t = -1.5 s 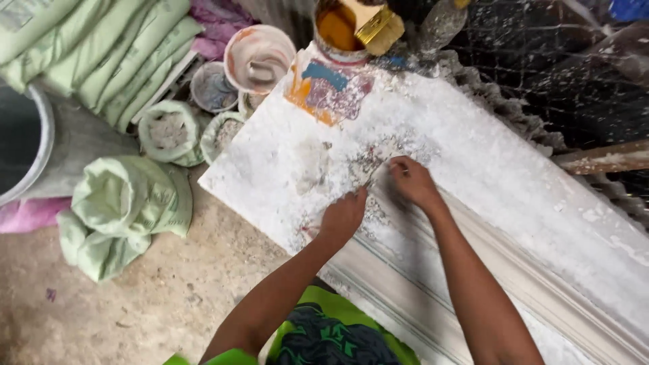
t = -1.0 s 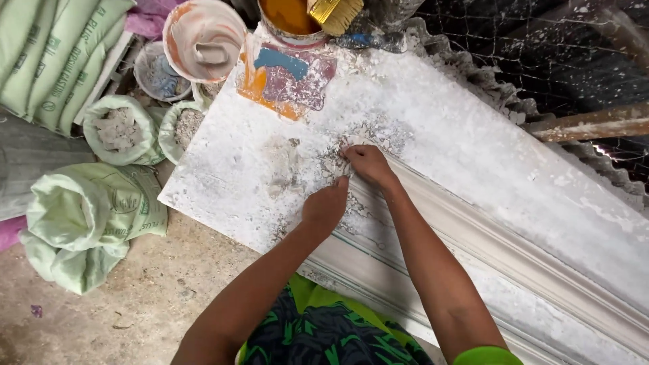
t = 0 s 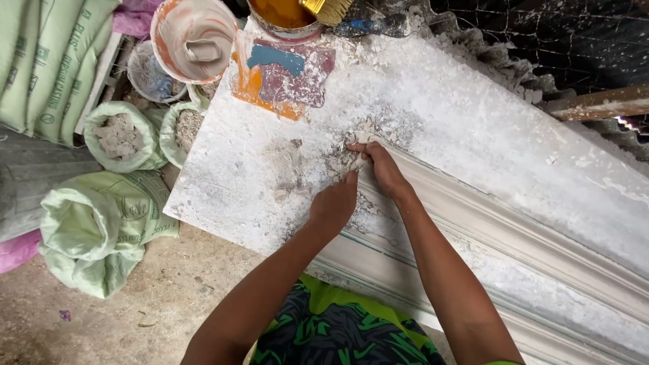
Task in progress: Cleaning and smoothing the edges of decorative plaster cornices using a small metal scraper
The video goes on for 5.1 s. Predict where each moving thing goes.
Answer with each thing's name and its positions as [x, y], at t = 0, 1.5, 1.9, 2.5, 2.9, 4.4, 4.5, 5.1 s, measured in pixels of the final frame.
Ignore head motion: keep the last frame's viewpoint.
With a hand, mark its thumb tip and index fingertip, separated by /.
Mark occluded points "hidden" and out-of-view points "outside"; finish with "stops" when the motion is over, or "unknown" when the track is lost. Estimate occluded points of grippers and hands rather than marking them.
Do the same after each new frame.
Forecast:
small metal scraper with purple handle: [353, 173] [351, 169] [329, 197] [334, 188] [345, 174] [338, 168] [339, 167] [353, 167]
left hand: [347, 195]/[348, 178] [348, 192]/[347, 174] [338, 191]/[326, 174] [345, 187]/[337, 166] [338, 193]/[337, 173] [333, 178]/[338, 168] [334, 178]/[338, 168] [342, 183]/[345, 175]
right hand: [364, 143]/[353, 154] [367, 148]/[353, 151] [360, 152]/[351, 152] [364, 149]/[359, 153] [370, 150]/[369, 164] [379, 172]/[371, 172] stops

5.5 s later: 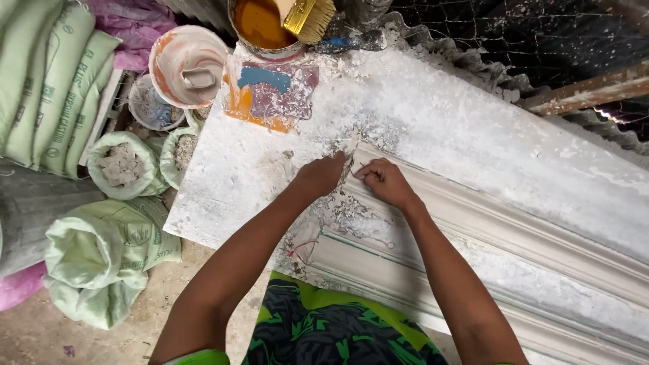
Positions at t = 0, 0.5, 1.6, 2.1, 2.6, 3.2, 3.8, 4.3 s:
small metal scraper with purple handle: [342, 162] [354, 155] [438, 180] [387, 154] [406, 166] [431, 181] [460, 191] [456, 184]
left hand: [334, 175]/[339, 164] [353, 170]/[351, 171] [407, 186]/[412, 174] [361, 160]/[365, 151] [398, 171]/[406, 163] [429, 187]/[438, 183] [462, 192]/[458, 191] [461, 198]/[467, 189]
right hand: [365, 178]/[357, 178] [365, 175]/[359, 179] [446, 188]/[434, 179] [401, 159]/[387, 151] [464, 245]/[475, 227] [543, 303]/[553, 292] [578, 321]/[597, 310] [599, 320]/[609, 309]

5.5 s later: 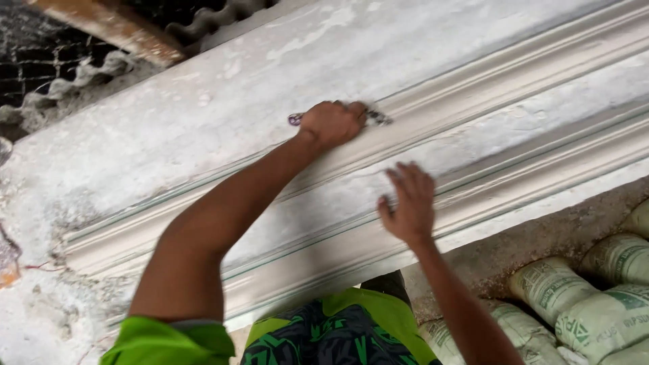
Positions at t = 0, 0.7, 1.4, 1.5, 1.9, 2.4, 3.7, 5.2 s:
small metal scraper with purple handle: [347, 118] [435, 88] outside outside outside outside outside [152, 257]
left hand: [351, 124]/[354, 119] [433, 93]/[449, 84] outside outside outside outside outside [196, 254]/[158, 257]
right hand: [382, 199]/[384, 170] outside outside outside outside outside outside [258, 176]/[244, 161]

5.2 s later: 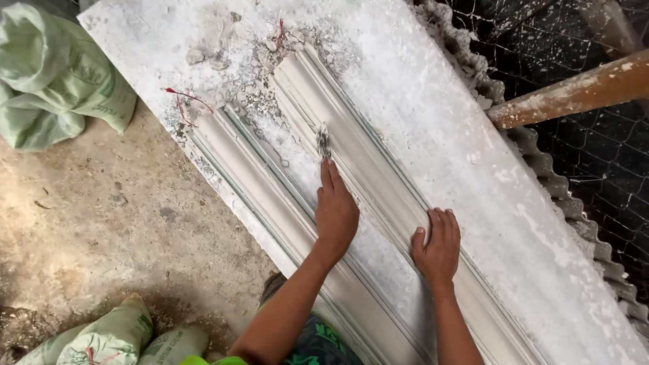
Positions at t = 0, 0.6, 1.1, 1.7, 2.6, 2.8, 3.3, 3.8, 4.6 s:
small metal scraper with purple handle: [326, 157] [336, 154] [318, 133] [291, 101] [299, 205] [287, 162] [293, 107] [301, 113] [374, 211]
left hand: [340, 198]/[330, 165] [355, 195]/[342, 158] [333, 168]/[323, 135] [303, 136]/[296, 110] [292, 228]/[285, 204] [271, 179]/[283, 164] [271, 109]/[282, 113] [276, 117]/[293, 123] [353, 209]/[364, 213]
right hand: [421, 230]/[430, 213] [424, 231]/[433, 218] [423, 233]/[430, 220] [423, 231]/[431, 220] [418, 309]/[432, 294] [386, 323]/[413, 321] [359, 318]/[400, 327] [357, 318]/[399, 329] [361, 317]/[404, 329]

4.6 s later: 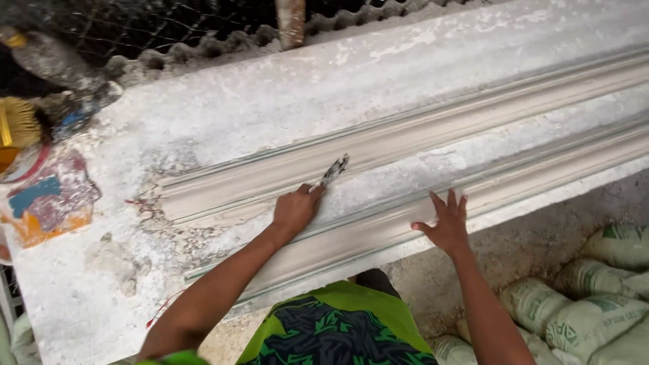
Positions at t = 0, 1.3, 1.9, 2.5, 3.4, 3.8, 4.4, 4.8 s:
small metal scraper with purple handle: [324, 180] [503, 123] [642, 83] outside outside outside outside outside
left hand: [316, 198]/[323, 189] [498, 141]/[501, 131] [634, 96]/[635, 90] outside outside outside outside outside
right hand: [408, 225]/[431, 192] [541, 178]/[565, 152] outside outside outside outside outside outside

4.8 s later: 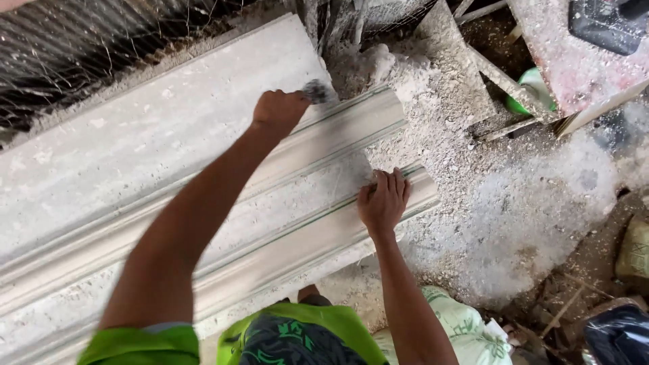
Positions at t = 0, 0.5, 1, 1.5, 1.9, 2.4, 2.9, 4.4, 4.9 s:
small metal scraper with purple handle: [301, 97] [151, 332] outside outside outside outside outside outside outside
left hand: [285, 111]/[291, 112] [148, 346]/[172, 350] outside outside outside outside outside outside outside
right hand: [370, 187]/[373, 172] [376, 181]/[373, 169] outside outside outside outside outside outside outside

